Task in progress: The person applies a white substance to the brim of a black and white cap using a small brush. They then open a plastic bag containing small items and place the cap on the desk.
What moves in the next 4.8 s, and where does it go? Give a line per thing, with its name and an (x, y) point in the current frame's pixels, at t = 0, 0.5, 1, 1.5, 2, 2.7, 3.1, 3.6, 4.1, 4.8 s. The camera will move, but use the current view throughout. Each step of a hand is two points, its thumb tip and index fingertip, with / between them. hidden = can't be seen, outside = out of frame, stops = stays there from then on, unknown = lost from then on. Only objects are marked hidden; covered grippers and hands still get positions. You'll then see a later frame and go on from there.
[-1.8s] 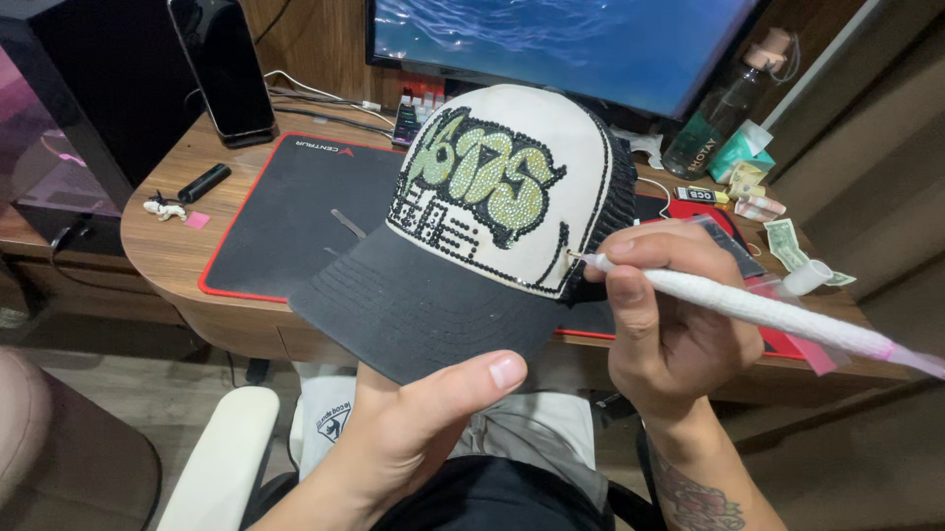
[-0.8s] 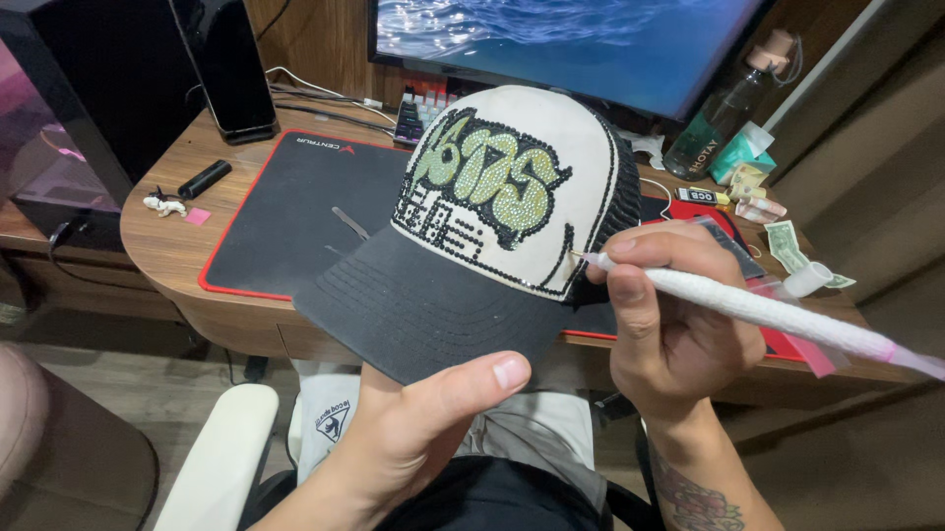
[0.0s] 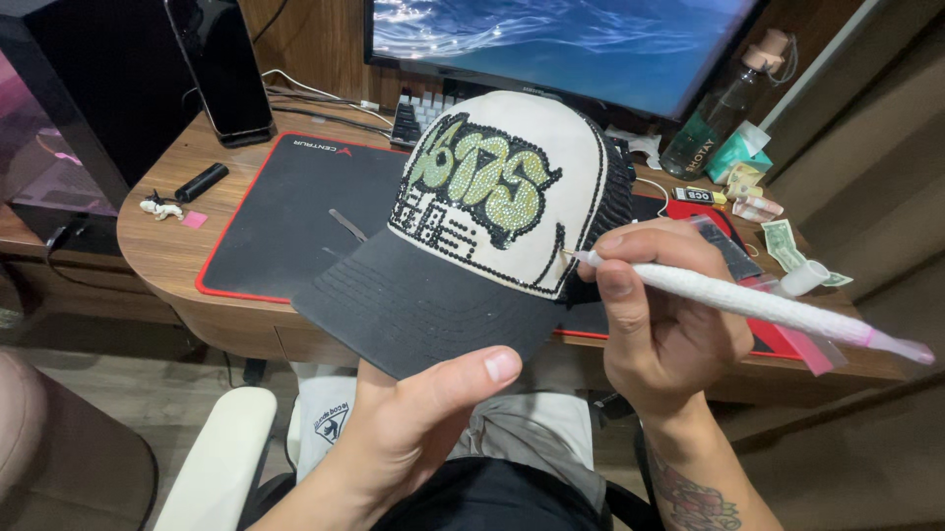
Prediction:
black and white rhinestone cap: (478, 232) (479, 228) (420, 204) (399, 187) (385, 182) (308, 145) (320, 144) (337, 157) (462, 216) (465, 234)
white applicator pen with pink end: (744, 301) (750, 244) (634, 190) (566, 169) (544, 165) (515, 173) (513, 173) (568, 165) (739, 260) (736, 308)
left hand: (508, 362)/(492, 253) (480, 325)/(464, 240) (439, 256)/(432, 242) (396, 222)/(396, 201) (384, 220)/(377, 194) (317, 193)/(299, 141) (329, 194)/(324, 153) (354, 199)/(348, 167) (456, 307)/(432, 229) (505, 361)/(495, 266)
right hand: (619, 264)/(620, 256) (651, 233)/(644, 232) (602, 180)/(589, 183) (515, 157)/(514, 155) (495, 167)/(495, 166) (476, 186)/(480, 189) (473, 187)/(477, 192) (519, 169)/(517, 168) (622, 237)/(630, 235) (610, 268)/(611, 267)

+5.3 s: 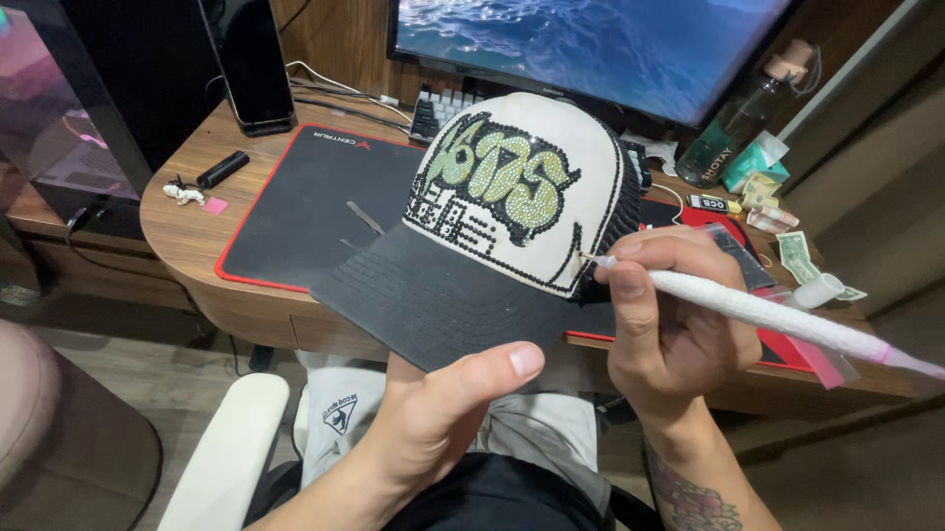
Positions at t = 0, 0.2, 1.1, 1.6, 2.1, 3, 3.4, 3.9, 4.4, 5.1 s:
black and white rhinestone cap: (495, 229) (494, 228) (491, 229) (489, 217) (474, 203) (343, 131) (351, 135) (388, 166) (481, 227) (485, 230)
white applicator pen with pink end: (760, 310) (761, 311) (751, 312) (789, 268) (711, 182) (537, 174) (536, 173) (637, 170) (722, 286) (729, 301)
left hand: (529, 355)/(525, 256) (529, 354)/(518, 256) (528, 356)/(522, 255) (486, 320)/(480, 236) (447, 290)/(447, 295) (342, 224)/(345, 188) (347, 228)/(346, 191) (404, 241)/(401, 224) (484, 331)/(474, 246) (504, 346)/(479, 244)
right hand: (632, 268)/(635, 265) (633, 267)/(636, 264) (625, 267)/(634, 262) (673, 239)/(671, 240) (673, 162)/(665, 165) (497, 187)/(500, 191) (497, 188)/(500, 191) (584, 172)/(580, 175) (611, 256)/(609, 255) (614, 265)/(614, 262)

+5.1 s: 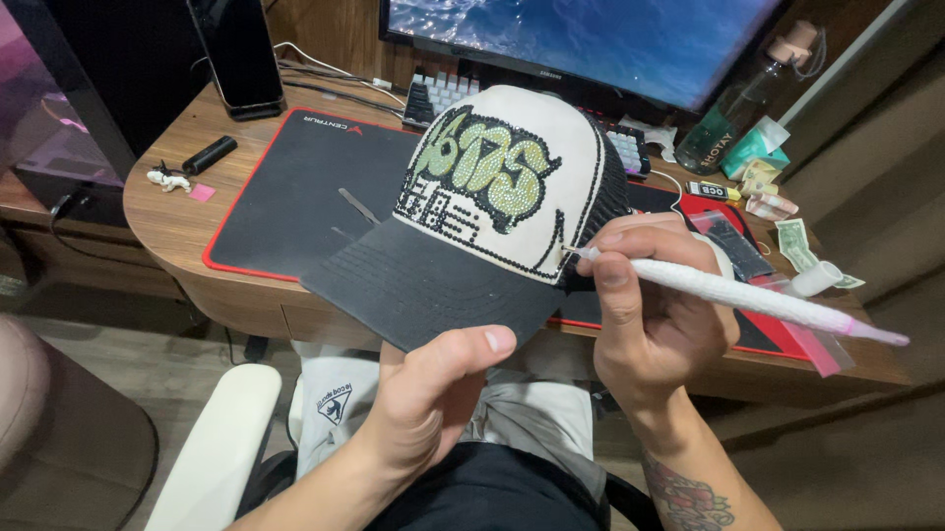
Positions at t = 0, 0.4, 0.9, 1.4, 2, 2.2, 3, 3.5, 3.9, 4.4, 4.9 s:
black and white rhinestone cap: (477, 218) (474, 217) (475, 217) (476, 217) (477, 217) (476, 217) (475, 217) (476, 218) (475, 211) (346, 148) (340, 136)
white applicator pen with pink end: (732, 294) (730, 293) (732, 295) (731, 296) (741, 294) (735, 303) (731, 301) (731, 302) (772, 261) (588, 170) (535, 161)
left hand: (497, 340)/(472, 234) (498, 337)/(473, 238) (501, 340)/(483, 236) (500, 342)/(480, 235) (500, 340)/(478, 241) (498, 341)/(477, 240) (500, 340)/(479, 235) (500, 340)/(482, 234) (475, 316)/(469, 244) (372, 232)/(374, 216) (348, 218)/(351, 192)
right hand: (612, 255)/(612, 252) (612, 254)/(613, 249) (613, 256)/(615, 251) (614, 256)/(614, 253) (625, 255)/(631, 253) (618, 260)/(620, 260) (612, 259)/(611, 258) (610, 260)/(612, 259) (669, 231)/(668, 240) (542, 172)/(539, 173) (489, 174)/(492, 176)

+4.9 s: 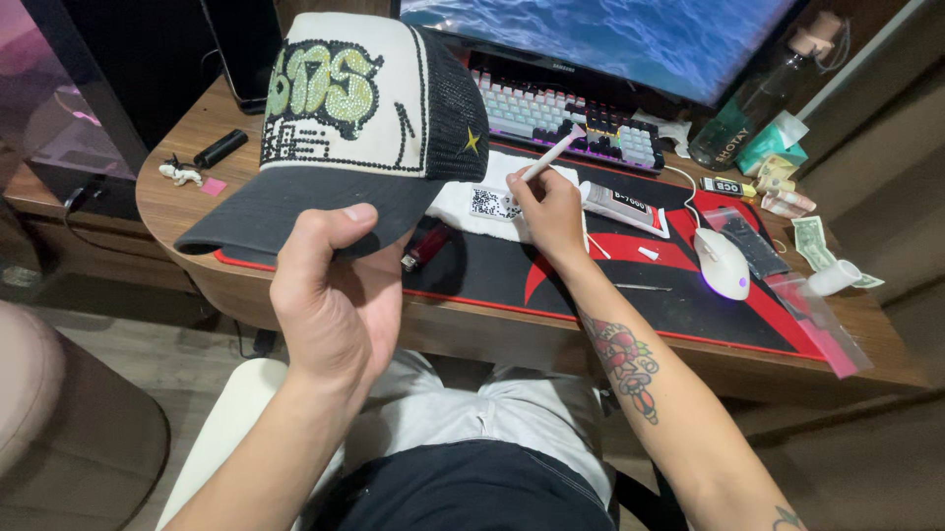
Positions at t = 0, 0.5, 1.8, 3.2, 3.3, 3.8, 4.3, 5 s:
black and white rhinestone cap: (354, 133) (355, 132) (473, 218) stops
white applicator pen with pink end: (548, 158) (538, 155) (725, 286) (705, 327) stops
left hand: (362, 216)/(365, 190) (362, 215)/(364, 184) (491, 312)/(463, 238) (514, 333)/(503, 246) (511, 335)/(487, 240) (511, 334)/(494, 247) (516, 336)/(492, 242) (516, 338)/(488, 237)
right hand: (501, 170)/(504, 172) (497, 166)/(499, 171) (614, 253)/(611, 239) (599, 268)/(599, 257) stops

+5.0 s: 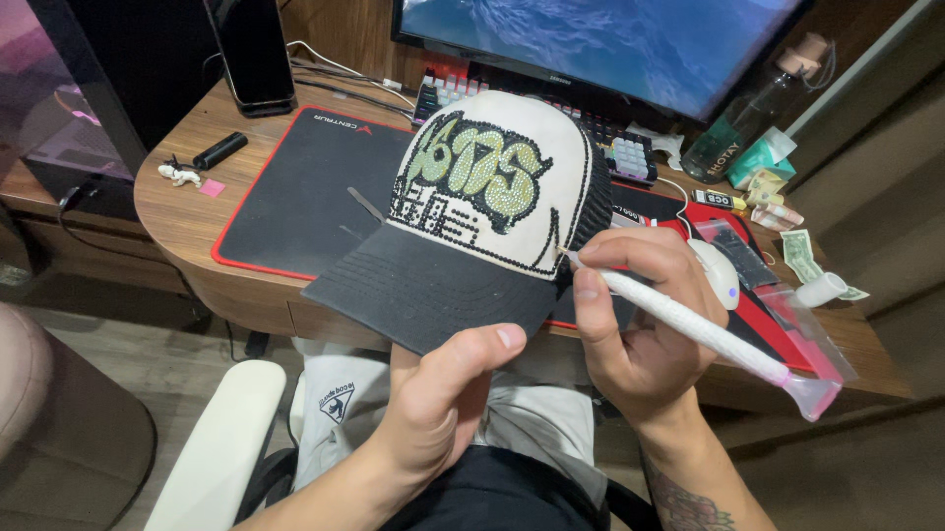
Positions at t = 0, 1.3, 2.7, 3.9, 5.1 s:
black and white rhinestone cap: (470, 221) (448, 200) (347, 148) (478, 218) (475, 221)
white applicator pen with pink end: (694, 324) (697, 180) (530, 163) (726, 306) (703, 311)
left hand: (510, 336)/(484, 239) (457, 271)/(455, 262) (390, 226)/(382, 243) (511, 325)/(496, 253) (519, 334)/(497, 255)
right hand: (590, 268)/(594, 261) (640, 159)/(640, 160) (485, 176)/(487, 182) (618, 265)/(619, 257) (603, 267)/(602, 261)

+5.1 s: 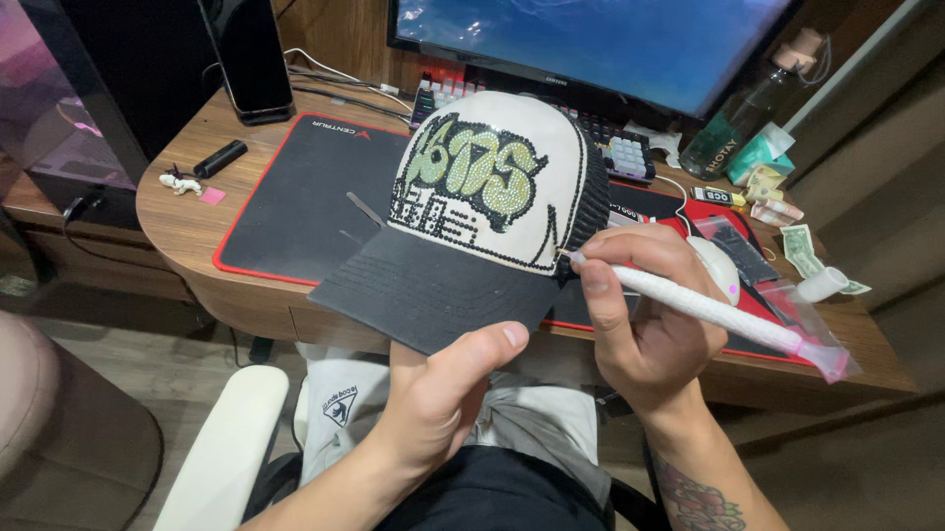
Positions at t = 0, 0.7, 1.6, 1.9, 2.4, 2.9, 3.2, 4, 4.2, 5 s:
black and white rhinestone cap: (470, 221) (471, 222) (469, 222) (468, 221) (469, 220) (459, 203) (439, 186) (337, 134) (333, 134) (348, 143)
white applicator pen with pink end: (697, 305) (697, 305) (696, 305) (695, 303) (698, 306) (742, 274) (721, 236) (548, 165) (538, 162) (524, 165)
left hand: (515, 331)/(492, 254) (519, 333)/(494, 250) (518, 334)/(498, 255) (519, 334)/(501, 259) (516, 330)/(498, 254) (444, 266)/(445, 260) (438, 251)/(425, 269) (389, 189)/(344, 153) (386, 188)/(341, 152) (400, 190)/(365, 160)
right hand: (597, 263)/(597, 257) (599, 263)/(598, 257) (595, 263)/(593, 259) (594, 261)/(593, 258) (596, 263)/(594, 259) (643, 239)/(641, 237) (644, 210)/(639, 214) (501, 166)/(502, 171) (492, 170)/(495, 178) (487, 174)/(489, 182)

